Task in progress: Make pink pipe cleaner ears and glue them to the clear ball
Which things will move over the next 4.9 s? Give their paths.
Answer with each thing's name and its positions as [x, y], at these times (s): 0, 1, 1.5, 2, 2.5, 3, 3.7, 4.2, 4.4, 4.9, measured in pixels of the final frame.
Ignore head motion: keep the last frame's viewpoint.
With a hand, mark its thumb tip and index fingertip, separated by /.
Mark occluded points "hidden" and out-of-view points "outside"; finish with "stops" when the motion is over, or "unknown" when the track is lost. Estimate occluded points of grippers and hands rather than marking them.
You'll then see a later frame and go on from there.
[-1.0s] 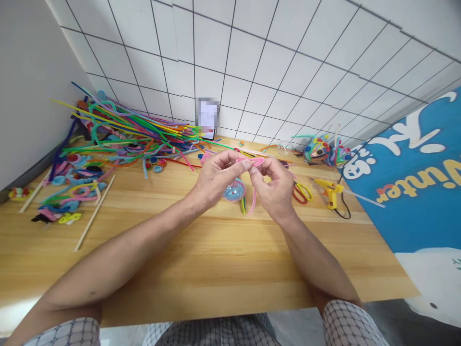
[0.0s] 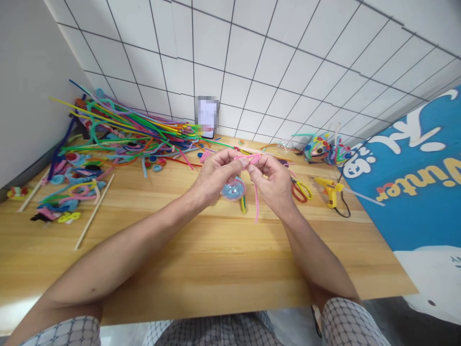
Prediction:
pink pipe cleaner: [253, 161] [247, 163] [247, 168] [248, 164] [250, 163] [254, 177] [245, 165] [247, 161] stops
left hand: [255, 159]/[242, 166] [246, 158]/[235, 170] [248, 162]/[240, 178] [255, 164]/[244, 170] [254, 162]/[245, 168] [255, 179]/[246, 182] [244, 161]/[239, 165] [249, 160]/[242, 166] [249, 160]/[244, 166] [249, 156]/[241, 165]
right hand: [247, 166]/[252, 172] [250, 166]/[249, 154] [249, 167]/[251, 169] [249, 169]/[252, 162] [249, 170]/[249, 159] [250, 164]/[249, 165] [249, 168]/[241, 168] [250, 165]/[245, 166] [251, 165]/[243, 166] [251, 165]/[241, 165]

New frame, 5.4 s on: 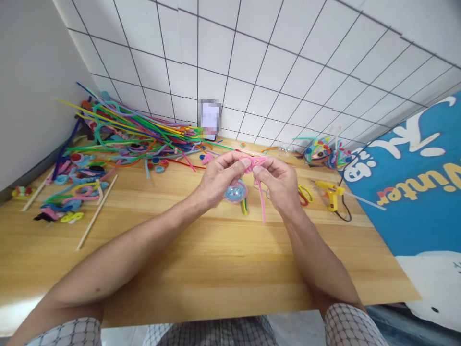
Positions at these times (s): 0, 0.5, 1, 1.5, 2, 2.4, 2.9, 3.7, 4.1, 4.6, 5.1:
left hand: [255, 159]/[248, 167] [261, 163]/[249, 168] [255, 154]/[243, 171] [257, 156]/[240, 170] [246, 151]/[242, 171] [247, 172]/[252, 170] [258, 169]/[248, 172] [258, 170]/[245, 175] [256, 160]/[246, 166] [254, 157]/[248, 166] [258, 161]/[250, 165]
right hand: [251, 167]/[256, 174] [251, 169]/[257, 177] [248, 168]/[256, 175] [248, 172]/[251, 175] [251, 169]/[252, 175] [253, 168]/[258, 177] [251, 168]/[251, 162] [254, 167]/[254, 170] [254, 168]/[247, 166] [254, 167]/[245, 167] [253, 168]/[250, 171]

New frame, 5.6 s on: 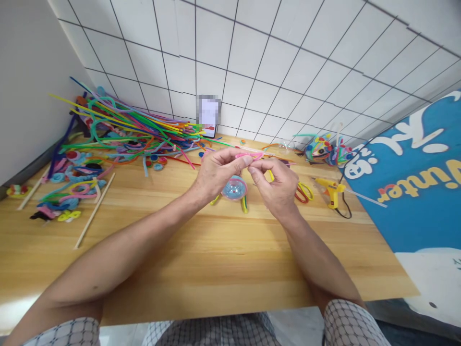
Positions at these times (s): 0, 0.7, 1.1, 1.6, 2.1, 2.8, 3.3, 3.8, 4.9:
pink pipe cleaner: [250, 156] [249, 158] [250, 159] [251, 161] [251, 164] [253, 170] [248, 162] stops
left hand: [259, 158]/[252, 162] [253, 154]/[245, 162] [253, 156]/[242, 166] [244, 167]/[255, 159] [255, 166]/[252, 173] [260, 174]/[248, 177] [251, 161]/[241, 167] [249, 159]/[244, 164] [251, 155]/[241, 165]
right hand: [251, 166]/[248, 171] [248, 165]/[250, 166] [249, 166]/[248, 172] [254, 163]/[259, 173] [261, 157]/[261, 162] [255, 165]/[256, 168] [258, 162]/[246, 165] [251, 166]/[243, 161] [245, 168]/[256, 163]

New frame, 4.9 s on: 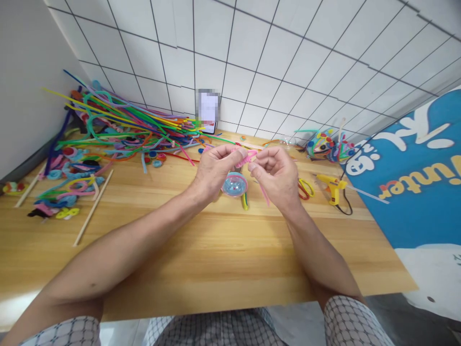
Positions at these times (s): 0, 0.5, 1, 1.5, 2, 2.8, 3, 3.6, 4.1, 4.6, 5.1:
pink pipe cleaner: [249, 156] [251, 157] [251, 160] [250, 164] [252, 164] [254, 166] [251, 151] stops
left hand: [252, 150]/[241, 161] [237, 139]/[238, 147] [250, 169]/[257, 159] [250, 159]/[244, 168] [253, 157]/[246, 168] [257, 160]/[247, 166] [250, 154]/[242, 158] [256, 155]/[246, 161] [259, 162]/[248, 166] stops
right hand: [246, 164]/[258, 159] [251, 159]/[258, 167] [253, 161]/[255, 164] [263, 150]/[254, 153] [255, 160]/[254, 159] [252, 159]/[258, 158] [250, 159]/[253, 158] [247, 165]/[251, 169] [252, 161]/[255, 162] stops

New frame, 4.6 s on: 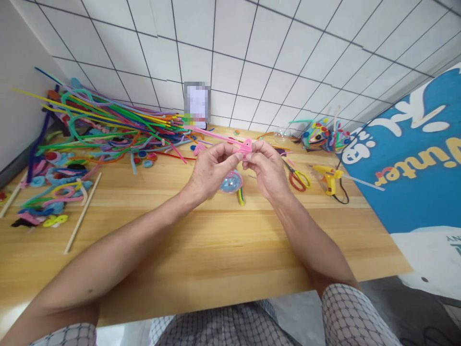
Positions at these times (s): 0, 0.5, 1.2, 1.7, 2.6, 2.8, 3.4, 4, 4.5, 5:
pink pipe cleaner: [244, 147] [244, 147] [243, 148] [244, 150] [242, 147] [240, 147] [241, 161] [231, 151] [234, 150] [236, 150]
left hand: [250, 155]/[241, 159] [247, 154]/[239, 160] [249, 153]/[240, 159] [249, 155]/[243, 164] [252, 156]/[244, 154] [247, 151]/[240, 156] [248, 169]/[244, 168] [242, 154]/[233, 161] [242, 152]/[237, 156] [248, 152]/[241, 159]
right hand: [246, 157]/[249, 154] [245, 156]/[246, 154] [243, 157]/[244, 156] [245, 155]/[248, 155] [243, 148]/[247, 150] [239, 151]/[243, 152] [243, 153]/[244, 157] [239, 157]/[236, 157] [243, 155]/[238, 156] [245, 154]/[239, 160]

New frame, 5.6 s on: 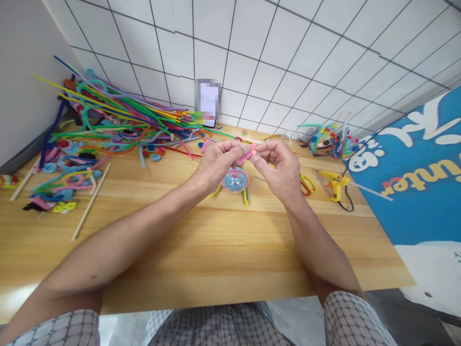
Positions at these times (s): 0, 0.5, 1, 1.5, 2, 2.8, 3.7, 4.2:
left hand: [252, 146]/[243, 161] [259, 154]/[246, 158] [255, 146]/[242, 157] [254, 144]/[249, 159] [258, 165]/[252, 168] [256, 155]/[252, 164] [261, 148]/[250, 154] [260, 151]/[250, 155]
right hand: [248, 156]/[255, 153] [248, 156]/[256, 149] [248, 156]/[252, 149] [251, 155]/[254, 157] [255, 152]/[253, 148] [257, 154]/[254, 162] [252, 157]/[252, 156] [251, 160]/[253, 154]

